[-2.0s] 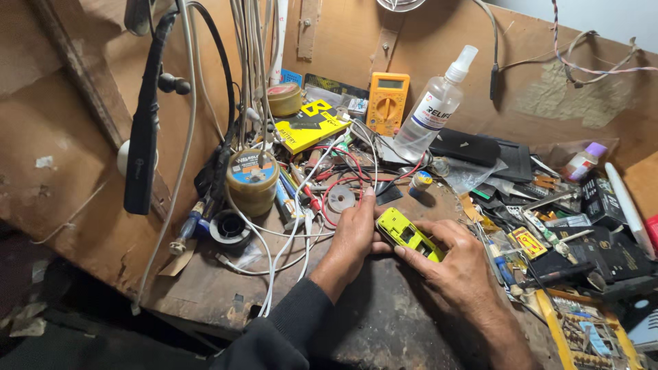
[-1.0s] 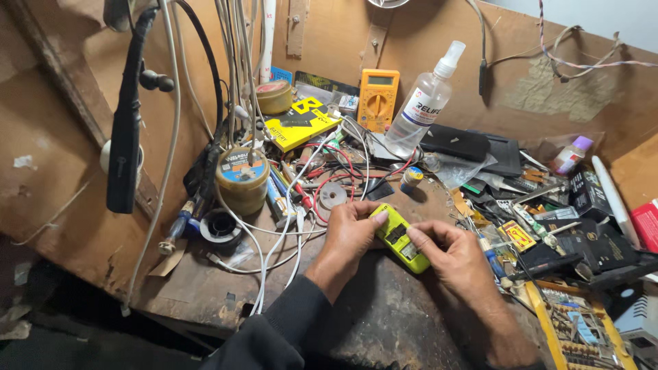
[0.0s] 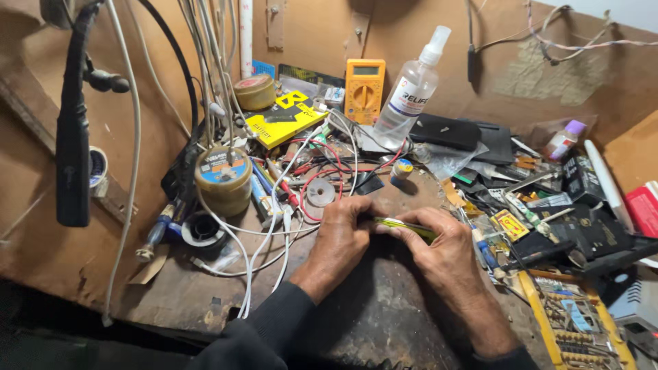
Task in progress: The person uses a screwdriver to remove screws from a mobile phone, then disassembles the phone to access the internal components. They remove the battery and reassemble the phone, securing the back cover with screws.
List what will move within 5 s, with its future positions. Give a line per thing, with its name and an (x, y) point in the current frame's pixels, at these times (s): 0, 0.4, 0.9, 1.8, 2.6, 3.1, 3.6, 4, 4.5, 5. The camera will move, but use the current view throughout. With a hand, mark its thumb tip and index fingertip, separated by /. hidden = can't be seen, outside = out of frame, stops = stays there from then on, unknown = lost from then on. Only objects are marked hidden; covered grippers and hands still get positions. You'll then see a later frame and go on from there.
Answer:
lime-green mobile phone: (405, 228) (391, 215) (407, 232) (431, 244) (427, 247) (410, 236) (406, 236) (399, 224) (386, 227) (405, 221)
left hand: (378, 224)/(383, 215) (374, 213)/(380, 207) (386, 229)/(388, 222) (401, 238)/(411, 232) (424, 244)/(430, 226) (398, 236)/(402, 230) (400, 240)/(405, 227) (388, 220)/(394, 218) (374, 237)/(381, 219) (391, 221)/(396, 216)
right hand: (396, 229)/(401, 222) (398, 220)/(397, 214) (426, 238)/(423, 228) (444, 249)/(444, 237) (442, 250)/(441, 231) (430, 253)/(415, 227) (411, 245)/(417, 234) (408, 227)/(416, 225) (404, 234)/(407, 226) (411, 230)/(411, 216)

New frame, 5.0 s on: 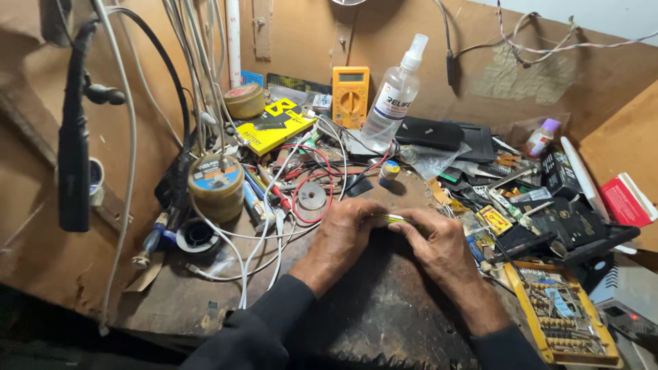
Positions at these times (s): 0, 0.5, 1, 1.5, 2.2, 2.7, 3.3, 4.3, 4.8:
lime-green mobile phone: (391, 219) (397, 204) (410, 216) (416, 216) (413, 217) (405, 220) (400, 211) (391, 199) (391, 202)
left hand: (378, 219)/(383, 214) (383, 204)/(384, 203) (383, 209)/(389, 210) (388, 207)/(392, 206) (410, 211)/(410, 200) (407, 222)/(400, 202) (402, 224)/(395, 199) (394, 212)/(386, 189) (393, 215)/(384, 191)
right hand: (397, 226)/(397, 214) (403, 210)/(399, 199) (423, 226)/(430, 218) (432, 222)/(438, 216) (421, 222)/(425, 213) (505, 225)/(508, 225) (465, 202)/(471, 201) (429, 194)/(433, 192) (412, 203)/(422, 201)

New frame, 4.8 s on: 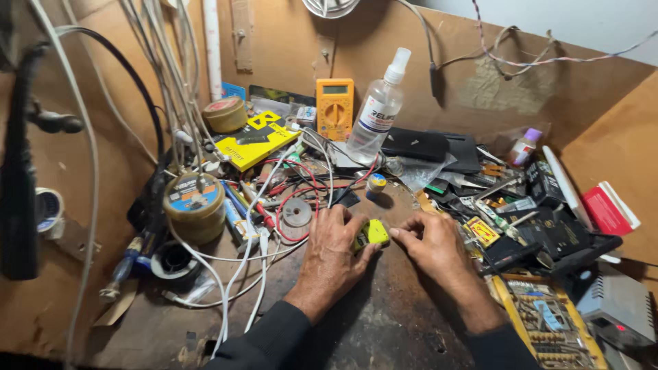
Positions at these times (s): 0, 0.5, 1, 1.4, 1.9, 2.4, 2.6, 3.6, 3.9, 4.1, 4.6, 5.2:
lime-green mobile phone: (372, 234) (378, 239) (367, 268) (365, 264) (366, 266) (368, 268) (368, 266) (358, 269) (346, 277) (345, 275) (365, 236) (347, 252)
black solder wire spool: (174, 262) (174, 262) (174, 262) (174, 262) (174, 262) (174, 262) (174, 262) (174, 262) (174, 262) (174, 262) (174, 262) (154, 252)
left hand: (375, 248)/(365, 223) (384, 253)/(366, 228) (382, 248)/(381, 237) (381, 244)/(379, 236) (379, 246)/(377, 235) (385, 247)/(384, 241) (382, 245)/(382, 237) (371, 231)/(367, 218) (370, 242)/(360, 206) (367, 234)/(361, 199) (367, 234)/(363, 210) (349, 234)/(347, 224)
right hand: (395, 231)/(406, 228) (401, 233)/(411, 236) (405, 224)/(402, 228) (387, 226)/(386, 227) (391, 229)/(388, 228) (406, 226)/(404, 225) (483, 231)/(486, 231) (335, 205)/(337, 200) (289, 213)/(293, 209) (275, 206)/(281, 198) (224, 223)/(246, 208) (122, 284)/(112, 259)

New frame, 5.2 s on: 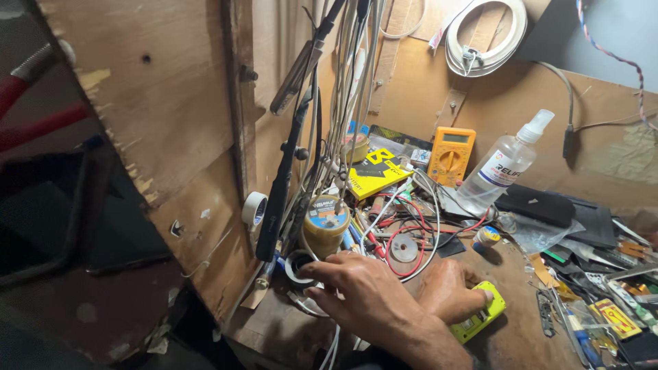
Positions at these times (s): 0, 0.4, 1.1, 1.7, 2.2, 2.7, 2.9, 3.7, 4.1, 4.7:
lime-green mobile phone: (478, 313) (478, 317) (492, 306) (491, 303) (495, 304) (482, 320) (485, 326) (476, 314) stops
blue precision screwdriver: (357, 237) (357, 237) (357, 237) (357, 237) (361, 229) (536, 258) (551, 323) (535, 286) (555, 283) (540, 284)
black solder wire spool: (300, 267) (301, 271) (309, 288) stops
left hand: (486, 297)/(478, 284) (488, 299)/(481, 288) (494, 305)/(492, 289) (492, 297)/(485, 282) (496, 303)/(491, 288) (493, 300)/(485, 287) (500, 306)/(491, 294) (496, 297)/(491, 289) stops
right hand: (313, 296)/(306, 273) (312, 302)/(306, 255) (381, 259)/(385, 252) (361, 241)/(371, 245) (373, 236)/(386, 248) (585, 288)/(574, 292) (602, 336)/(596, 337) (549, 298)/(547, 294) (557, 285)/(584, 271) (542, 289)/(572, 264)

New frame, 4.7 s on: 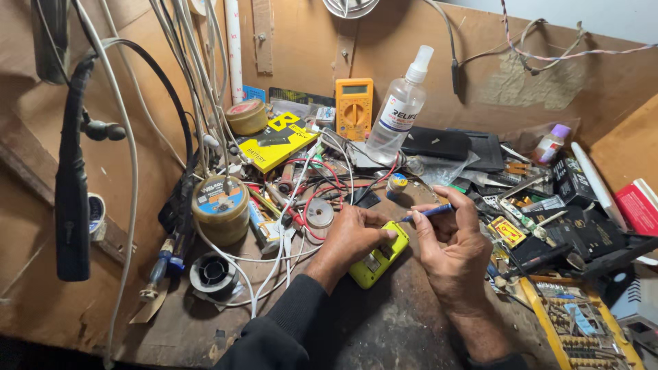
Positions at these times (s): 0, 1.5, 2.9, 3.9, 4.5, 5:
right hand: (418, 217)/(438, 188) (414, 206)/(429, 205) (417, 216)/(420, 202) (407, 210)/(419, 190) (413, 206)/(429, 200) (414, 210)/(421, 199)

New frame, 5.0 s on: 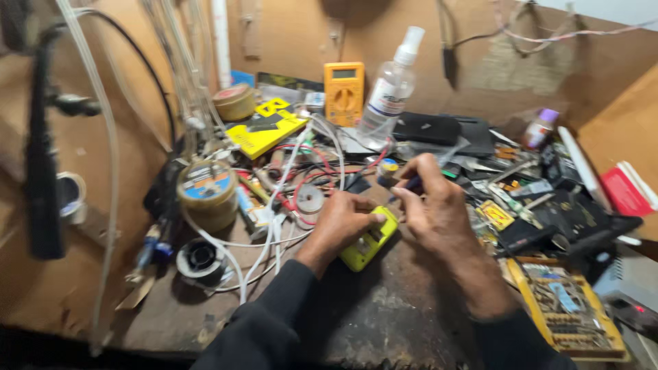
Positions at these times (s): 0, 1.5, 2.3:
lime-green mobile phone: (369, 239) (379, 243) (400, 239)
blue precision screwdriver: (408, 187) (461, 227) (451, 266)
left hand: (381, 220)/(377, 210) (393, 221)/(388, 212) (391, 258)/(391, 227)
right hand: (398, 186)/(405, 175) (454, 223)/(468, 224) (487, 272)/(491, 265)

